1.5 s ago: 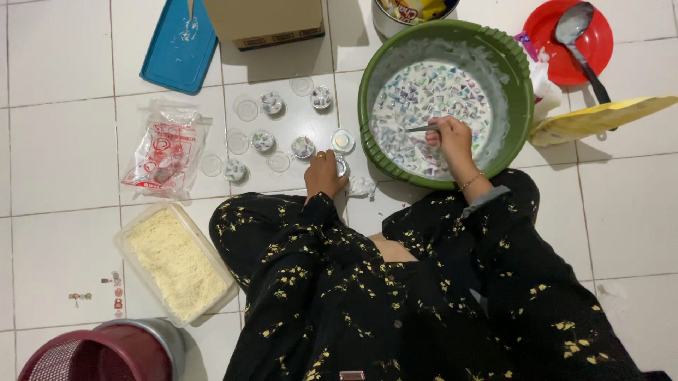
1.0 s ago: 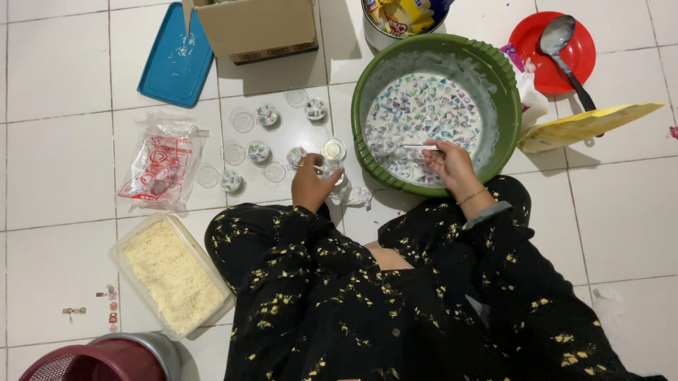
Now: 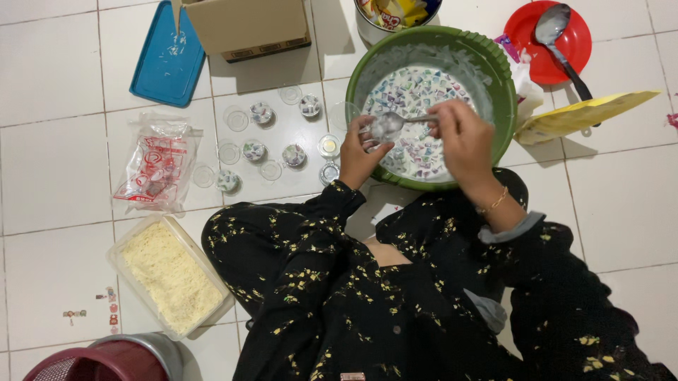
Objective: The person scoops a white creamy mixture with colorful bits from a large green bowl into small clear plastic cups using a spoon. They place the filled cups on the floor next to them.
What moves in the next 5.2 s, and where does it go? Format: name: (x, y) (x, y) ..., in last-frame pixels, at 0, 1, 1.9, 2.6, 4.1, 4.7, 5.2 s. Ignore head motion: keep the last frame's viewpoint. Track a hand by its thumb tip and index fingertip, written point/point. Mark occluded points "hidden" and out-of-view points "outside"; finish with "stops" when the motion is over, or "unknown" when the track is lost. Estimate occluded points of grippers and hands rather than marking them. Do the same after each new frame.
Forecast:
small metal spoon: (409, 121) (428, 119) (441, 113) (397, 127) (434, 121) (420, 118) (414, 119)
right hand: (442, 109)/(431, 112) (450, 116)/(438, 118) (484, 108)/(471, 107) (420, 134)/(412, 129) (470, 121)/(458, 118) (473, 109)/(457, 111) (462, 112)/(446, 112)

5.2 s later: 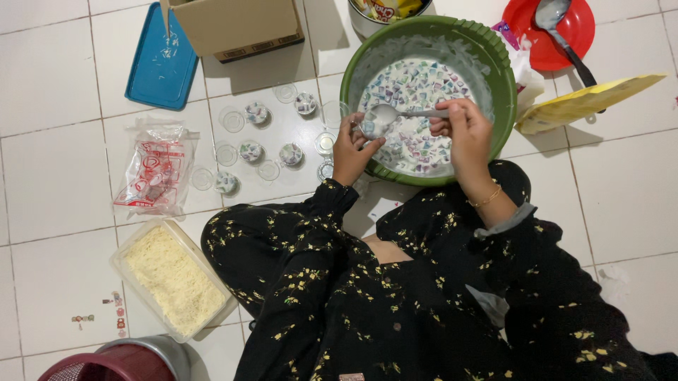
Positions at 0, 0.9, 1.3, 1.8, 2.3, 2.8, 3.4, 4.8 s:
small metal spoon: (409, 113) (440, 114) (411, 118) (405, 125) (420, 105) (423, 109) (405, 126) (420, 114)
right hand: (458, 105)/(441, 105) (470, 115)/(458, 113) (454, 113)/(447, 112) (433, 120)/(426, 120) (470, 96)/(458, 97) (456, 90)/(448, 97) (426, 108)/(420, 116) (462, 91)/(452, 96)

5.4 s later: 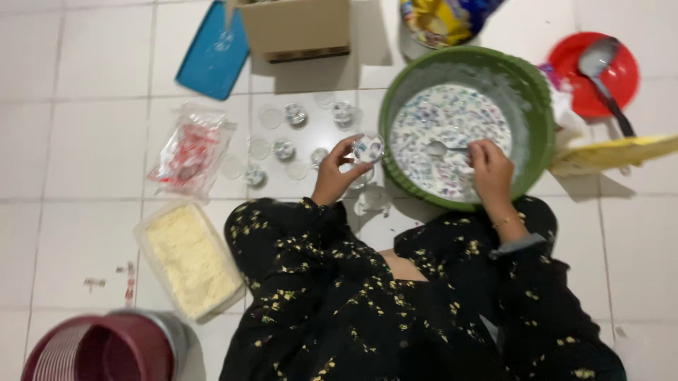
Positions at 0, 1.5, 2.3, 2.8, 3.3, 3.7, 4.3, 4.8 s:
small metal spoon: (453, 149) (443, 135) (437, 135) (432, 145) (446, 146) (480, 125) (431, 153) (482, 128)
small clear plastic cup: (368, 148) (250, 122) (264, 128) stops
small clear plastic cup: hidden (359, 182) (359, 182) (360, 181) (365, 147) (402, 142) (407, 145) (400, 139)
left hand: (374, 169)/(361, 138) (250, 132)/(233, 122) (367, 192)/(356, 172) (372, 189)/(354, 174) (367, 146)/(366, 134) (409, 159)/(397, 131) (416, 161)/(397, 134) (409, 156)/(388, 130)
right hand: (472, 145)/(470, 145) (474, 139)/(468, 138) (452, 129)/(443, 131) (462, 141)/(450, 141) (476, 143)/(464, 142) (528, 119)/(515, 120) (447, 172)/(442, 165) (498, 124)/(493, 126)

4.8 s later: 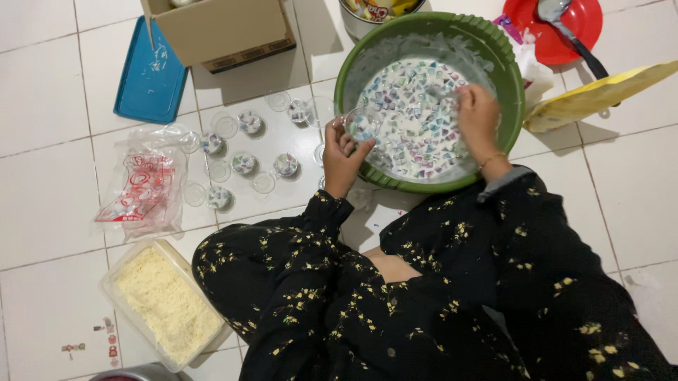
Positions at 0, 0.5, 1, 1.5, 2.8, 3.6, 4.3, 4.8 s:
small metal spoon: (447, 96) (424, 111) (441, 98) (386, 115) (427, 112) (412, 107) (395, 118) (387, 121)
right hand: (463, 89)/(458, 92) (453, 106)/(442, 107) (484, 89)/(467, 91) (406, 100)/(401, 106) (456, 107)/(445, 106) (460, 89)/(448, 96) (436, 113)/(420, 115) (426, 114)/(415, 118)

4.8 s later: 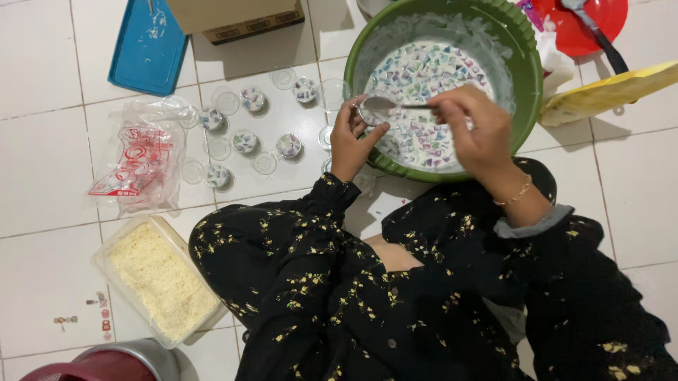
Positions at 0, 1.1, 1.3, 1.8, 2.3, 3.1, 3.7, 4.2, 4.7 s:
small metal spoon: (403, 106) (446, 91) (470, 91) (448, 116) (447, 113) (401, 80) (286, 91) (272, 91) (379, 56)
small clear plastic cup: (373, 112) (376, 110) (364, 117) (279, 114) (283, 114) stops
left hand: (389, 128)/(363, 101) (385, 129)/(369, 96) (378, 134)/(364, 104) (292, 127)/(270, 109) (295, 123)/(273, 112) (275, 121)/(257, 109) (238, 119)/(230, 109) (237, 116)/(231, 107) (276, 134)/(284, 121)
right hand: (445, 101)/(432, 105) (496, 76)/(485, 79) (515, 83)/(504, 85) (485, 102)/(475, 107) (484, 99)/(474, 104) (439, 73)/(431, 75) (304, 73)/(300, 80) (283, 78)/(281, 84) (416, 51)/(408, 55)

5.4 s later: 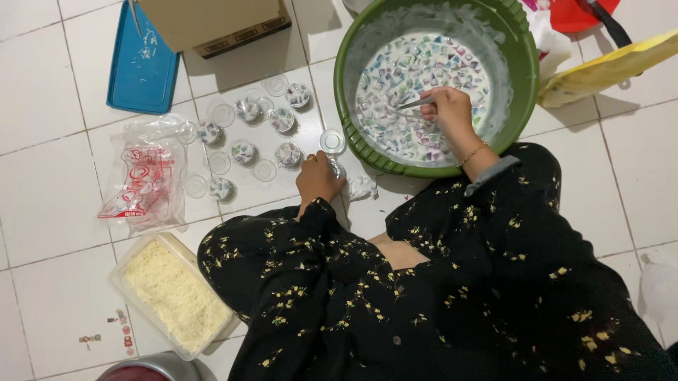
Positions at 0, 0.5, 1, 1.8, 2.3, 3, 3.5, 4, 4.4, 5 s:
small metal spoon: (411, 104) (410, 111) (458, 78) (412, 107) (416, 105) (423, 114) (454, 78) (388, 104) (421, 86) (424, 110)
small clear plastic cup: (335, 169) (316, 162) (356, 123) (371, 115) (367, 108) stops
left hand: (346, 182)/(324, 163) (332, 160)/(316, 159) (377, 135)/(348, 109) (390, 128)/(365, 100) (385, 124)/(356, 99) (381, 121)/(351, 99) (386, 122)/(362, 98) (387, 122)/(355, 99) (384, 123)/(353, 96) (384, 127)/(350, 101)
right hand: (435, 93)/(423, 94) (439, 100)/(425, 102) (515, 62)/(496, 67) (452, 120)/(441, 116) (438, 95)/(427, 98) (454, 104)/(439, 106) (502, 60)/(488, 63) (406, 103)/(401, 103) (458, 96)/(445, 92) (449, 100)/(436, 101)

